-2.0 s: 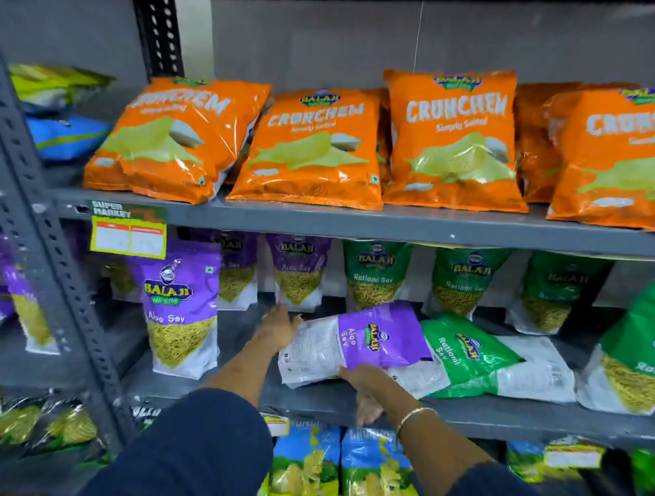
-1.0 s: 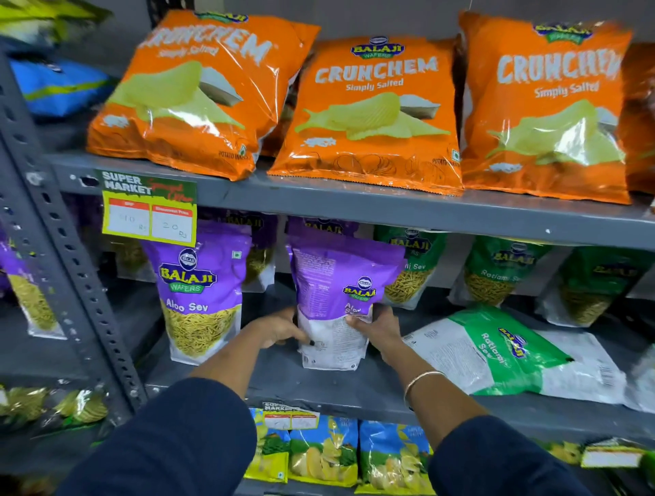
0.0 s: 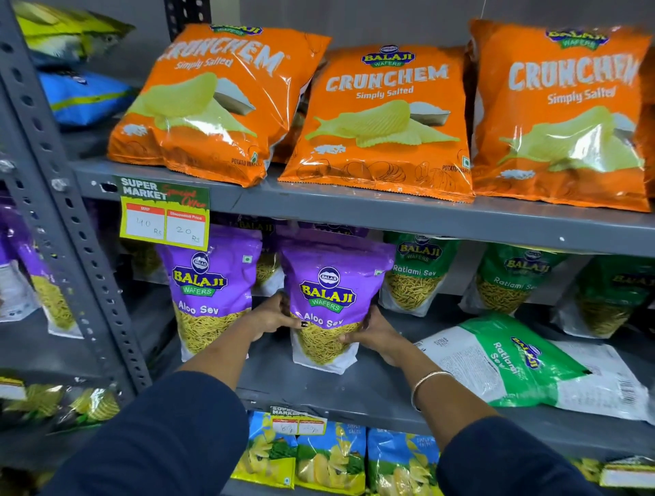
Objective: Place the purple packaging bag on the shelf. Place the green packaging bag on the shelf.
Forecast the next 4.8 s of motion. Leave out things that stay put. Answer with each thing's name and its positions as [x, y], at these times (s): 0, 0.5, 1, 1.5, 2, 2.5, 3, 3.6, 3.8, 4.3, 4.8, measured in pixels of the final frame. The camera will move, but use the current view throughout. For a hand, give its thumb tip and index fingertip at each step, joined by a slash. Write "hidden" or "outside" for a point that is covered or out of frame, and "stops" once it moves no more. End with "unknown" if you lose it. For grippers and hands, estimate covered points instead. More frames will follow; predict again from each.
green Ratlami Sev bag: [498, 363] [488, 363] [467, 364] [439, 322] [426, 326] [434, 326] [433, 321] [441, 320] stops
green Ratlami Sev bag: [588, 381] [588, 381] [588, 381] [588, 381] [588, 381] [588, 381] [588, 381] [582, 378] [587, 372] [594, 348] [574, 322]
left hand: [303, 328]/[299, 307] [345, 364]/[332, 376] [462, 363]/[416, 344] [420, 370]/[387, 328] [392, 362]/[400, 360] [424, 369]/[402, 325] [421, 356]/[390, 318] [539, 381]/[510, 425] [534, 368]/[505, 385] [541, 352]/[513, 338] [519, 348]/[497, 323]
right hand: [340, 344]/[353, 311] [426, 320]/[453, 319] [463, 351]/[461, 367] [446, 351]/[467, 329] [448, 352]/[463, 352] [434, 383]/[453, 344] [455, 370]/[455, 334] [572, 339]/[572, 332] [568, 351]/[570, 349] [573, 365]/[552, 348] [561, 351]/[576, 340]

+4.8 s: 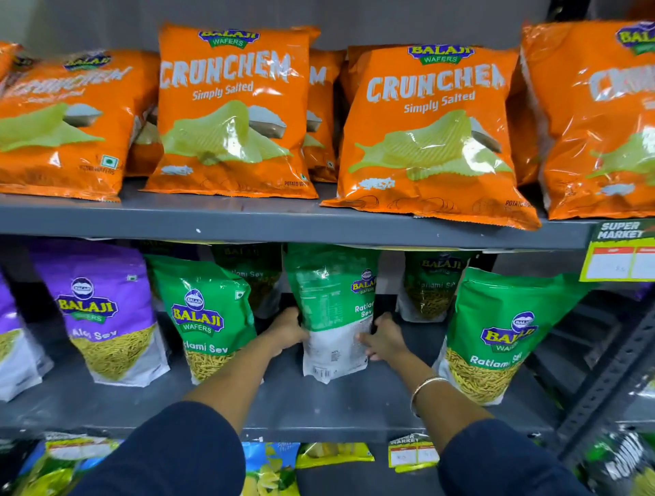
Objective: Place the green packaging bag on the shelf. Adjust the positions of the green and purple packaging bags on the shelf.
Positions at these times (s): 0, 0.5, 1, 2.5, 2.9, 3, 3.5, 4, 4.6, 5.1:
purple Aloo Sev bag: [100, 312] [100, 312] [100, 312] [100, 312] [100, 312] [100, 312] [100, 312] [90, 320] [76, 325] [76, 325]
green Ratlami Sev bag: [205, 317] [205, 317] [205, 317] [212, 330] [219, 333] [219, 335] [228, 328] [228, 328] [228, 328] [217, 331]
green Ratlami Sev bag: [334, 310] [352, 316] [367, 310] [358, 327] stops
left hand: [311, 340]/[307, 318] [350, 343]/[330, 305] [353, 351]/[338, 322] [204, 384]/[196, 347] [214, 388]/[200, 345] [210, 393]/[197, 353] [93, 370]/[74, 348] [81, 371]/[69, 346] [89, 427]/[82, 439] [201, 376]/[195, 337]
right hand: [355, 339]/[375, 326] [361, 360]/[370, 328] [376, 350]/[379, 322] [214, 374]/[233, 340] [236, 290]/[243, 282] [229, 309]/[252, 298] [128, 382]/[158, 362] [80, 359]/[118, 330] [129, 419]/[132, 428] [236, 388]/[262, 359]

